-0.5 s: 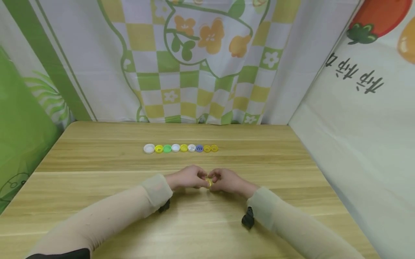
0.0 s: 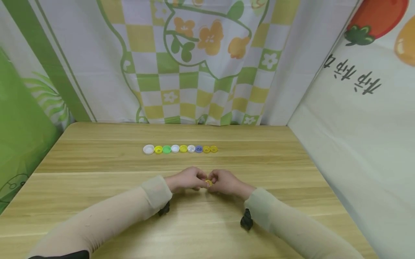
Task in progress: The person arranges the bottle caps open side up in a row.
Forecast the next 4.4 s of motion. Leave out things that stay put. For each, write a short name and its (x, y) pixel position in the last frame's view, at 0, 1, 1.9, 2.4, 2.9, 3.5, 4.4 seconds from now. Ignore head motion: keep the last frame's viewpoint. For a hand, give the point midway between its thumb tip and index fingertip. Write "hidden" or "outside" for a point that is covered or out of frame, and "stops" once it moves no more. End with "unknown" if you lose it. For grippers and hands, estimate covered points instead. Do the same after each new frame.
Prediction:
small yellow bottle cap: (209, 183) (208, 166) (216, 151) (219, 146) (221, 144) (223, 145) (223, 147)
left hand: (212, 182) (209, 162) (216, 142) (221, 137) (225, 134) (227, 135) (227, 138)
right hand: (211, 185) (214, 166) (227, 147) (229, 143) stops

